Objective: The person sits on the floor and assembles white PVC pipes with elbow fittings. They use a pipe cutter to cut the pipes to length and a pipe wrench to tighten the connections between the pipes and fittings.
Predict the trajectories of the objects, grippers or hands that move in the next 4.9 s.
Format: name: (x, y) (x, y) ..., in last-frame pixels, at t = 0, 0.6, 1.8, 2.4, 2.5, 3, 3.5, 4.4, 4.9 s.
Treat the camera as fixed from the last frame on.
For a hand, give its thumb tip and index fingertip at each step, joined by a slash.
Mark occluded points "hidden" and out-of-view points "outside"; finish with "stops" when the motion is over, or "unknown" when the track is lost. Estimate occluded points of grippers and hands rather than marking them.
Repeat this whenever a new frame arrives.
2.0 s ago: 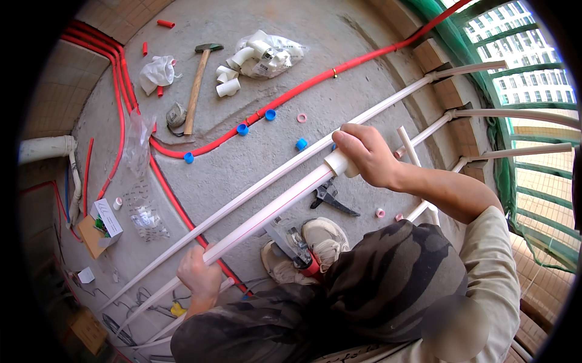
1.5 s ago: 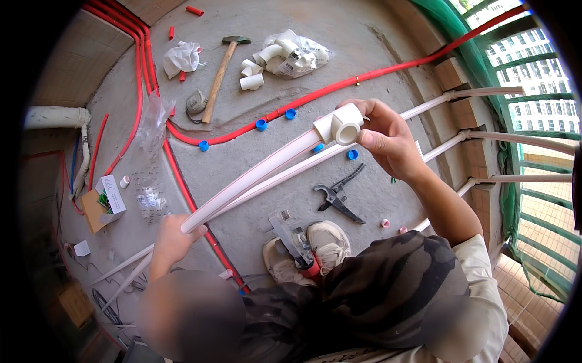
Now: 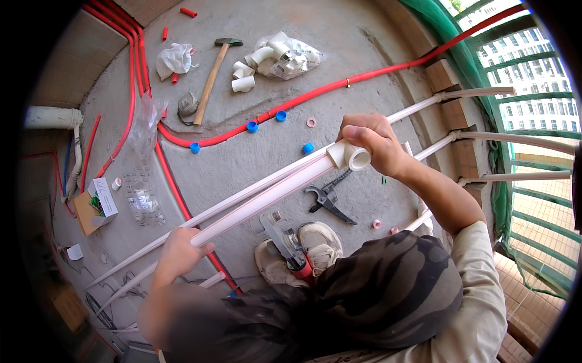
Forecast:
long white pipe with tee fitting: (255, 205) (256, 205) (252, 226) (256, 228) (255, 224) (263, 213) (255, 203) (212, 216) (198, 283)
left hand: (211, 250)/(203, 247) (212, 249)/(204, 247) (198, 257)/(190, 262) (198, 257)/(188, 263) (204, 259)/(193, 262) (205, 268)/(198, 263) (202, 259)/(192, 256) (165, 252)/(152, 260) (156, 272)/(145, 287)
right hand: (346, 130)/(357, 147) (345, 131)/(356, 145) (350, 189)/(334, 165) (354, 199)/(335, 172) (353, 193)/(329, 165) (344, 152)/(327, 163) (342, 112)/(323, 149) (376, 104)/(328, 184) (345, 274)/(312, 249)

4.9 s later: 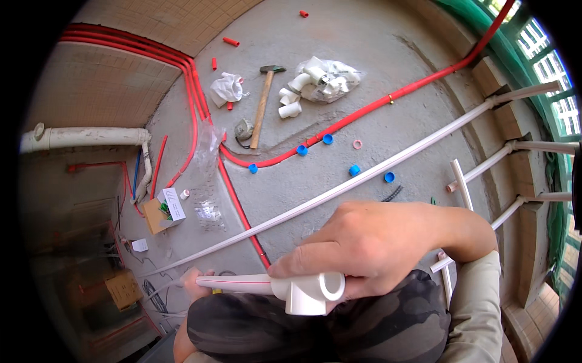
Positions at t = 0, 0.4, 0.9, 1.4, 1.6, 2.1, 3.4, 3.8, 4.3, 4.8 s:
long white pipe with tee fitting: (238, 283) (248, 272) (272, 294) (283, 230) (289, 231) (296, 241) (308, 251) (308, 249) (308, 250) (296, 227)
left hand: (212, 270)/(200, 281) (216, 274)/(203, 283) (217, 281)/(205, 291) (230, 258)/(219, 264) (237, 259)/(228, 263) (244, 258)/(238, 263) (252, 266)/(245, 270) (253, 265)/(246, 269) (253, 265)/(246, 269) (245, 246)/(235, 254)
right hand: (327, 300)/(293, 275) (324, 285)/(286, 238) (356, 295)/(319, 263) (368, 219)/(359, 183) (380, 225)/(357, 194) (397, 231)/(376, 220) (392, 225)/(376, 215) (395, 220)/(382, 209) (397, 225)/(373, 214) (375, 203)/(351, 181)

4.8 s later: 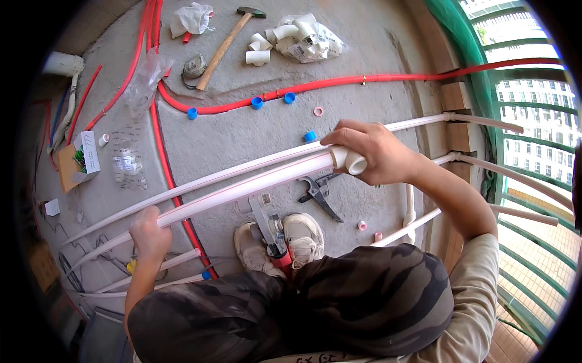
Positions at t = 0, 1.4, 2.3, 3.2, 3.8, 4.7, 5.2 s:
long white pipe with tee fitting: (236, 191) (217, 165) (157, 179) (145, 191) (194, 163) stops
long white pipe with red stripe: (120, 294) (120, 294) (120, 294) (103, 307) (103, 281) (109, 275) (111, 234)
blue pipe end cap: (206, 275) (206, 275) (206, 275) (182, 232) hidden hidden hidden
left hand: (169, 211)/(158, 221) (189, 186)/(180, 185) (175, 287)/(183, 291) (141, 245)/(139, 255) (182, 227)/(169, 229) (177, 233)/(176, 233) (194, 216)/(179, 214)
right hand: (344, 173)/(328, 145) (359, 133)/(355, 104) (328, 111)/(320, 104) (293, 130)/(290, 127) (213, 199)/(215, 181) (282, 109)/(277, 105) (325, 88)/(316, 84)

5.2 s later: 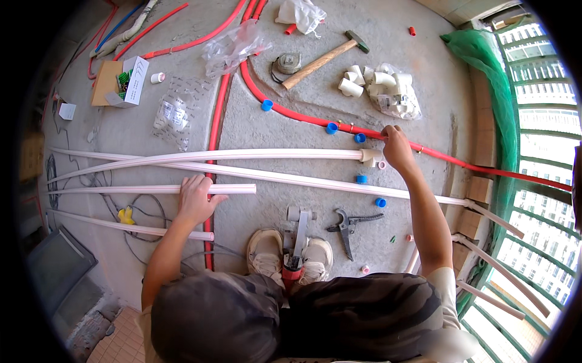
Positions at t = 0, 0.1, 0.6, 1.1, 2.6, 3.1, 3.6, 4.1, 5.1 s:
long white pipe with red stripe: (159, 189) (159, 185) (148, 192) (75, 265) (127, 224) (180, 208) (193, 216) (198, 225) (192, 218)
white tee fitting: hidden hidden hidden (365, 118) (348, 202) (352, 255) (345, 286) (334, 241) (336, 251)
left hand: (223, 199)/(209, 190) (221, 197)/(207, 188) (224, 201)/(213, 194) (120, 210)/(113, 235) (234, 219)/(216, 214) (241, 213)/(219, 208) (249, 223)/(225, 217) (249, 236)/(229, 231) (245, 233)/(227, 227)
right hand: (390, 142)/(384, 135) (387, 136)/(382, 128) (359, 97)/(361, 86) (377, 114)/(363, 105) (350, 201)/(343, 192) (376, 256)/(334, 241) (367, 274)/(321, 268) (329, 249)/(328, 242) (331, 238)/(330, 245)

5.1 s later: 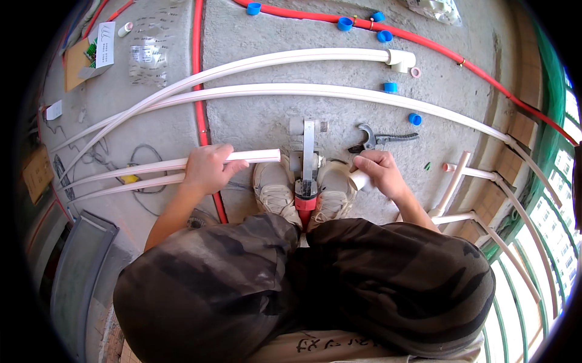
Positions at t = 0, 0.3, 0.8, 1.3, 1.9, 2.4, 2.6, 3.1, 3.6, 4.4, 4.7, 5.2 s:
black pipe cutter: (371, 140) (371, 140) (371, 140) (365, 164) (347, 168) (347, 172) (345, 172) (344, 172) (345, 170) (345, 166) stops
right hand: (352, 162)/(351, 171) (344, 171)/(348, 169) (408, 154)/(407, 138) (406, 167)/(395, 151) (391, 181)/(382, 161) (389, 187)/(384, 171) (388, 187)/(383, 172) (387, 186)/(383, 170) (387, 183)/(384, 167) (384, 175)/(382, 167) (383, 172)/(382, 166) (381, 169)/(380, 164)

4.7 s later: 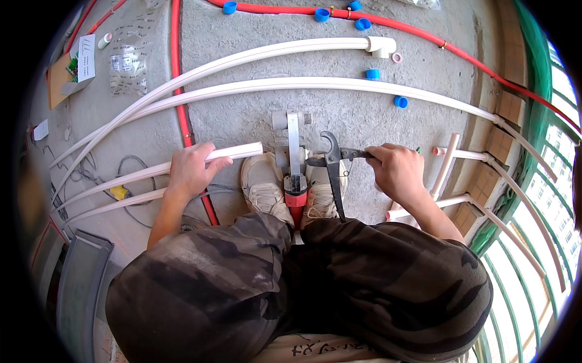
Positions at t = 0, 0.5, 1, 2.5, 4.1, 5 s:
long white pipe with red stripe: (157, 169) (156, 171) (157, 171) (158, 169) (159, 169) (155, 157)
white tee fitting: hidden hidden hidden (392, 163) hidden (403, 145)
black pipe cutter: (333, 157) (333, 156) (333, 153) (334, 147) (329, 137) (356, 126)
left hand: (230, 162)/(207, 160) (230, 163)/(209, 160) (231, 164)/(209, 161) (232, 163)/(210, 160) (232, 164)/(210, 161) (236, 142)/(228, 131)
right hand: (372, 161)/(371, 155) (370, 158)/(368, 154) (372, 154)/(370, 150) (374, 146)/(371, 142) (374, 130)/(375, 130) (409, 129)/(411, 108)

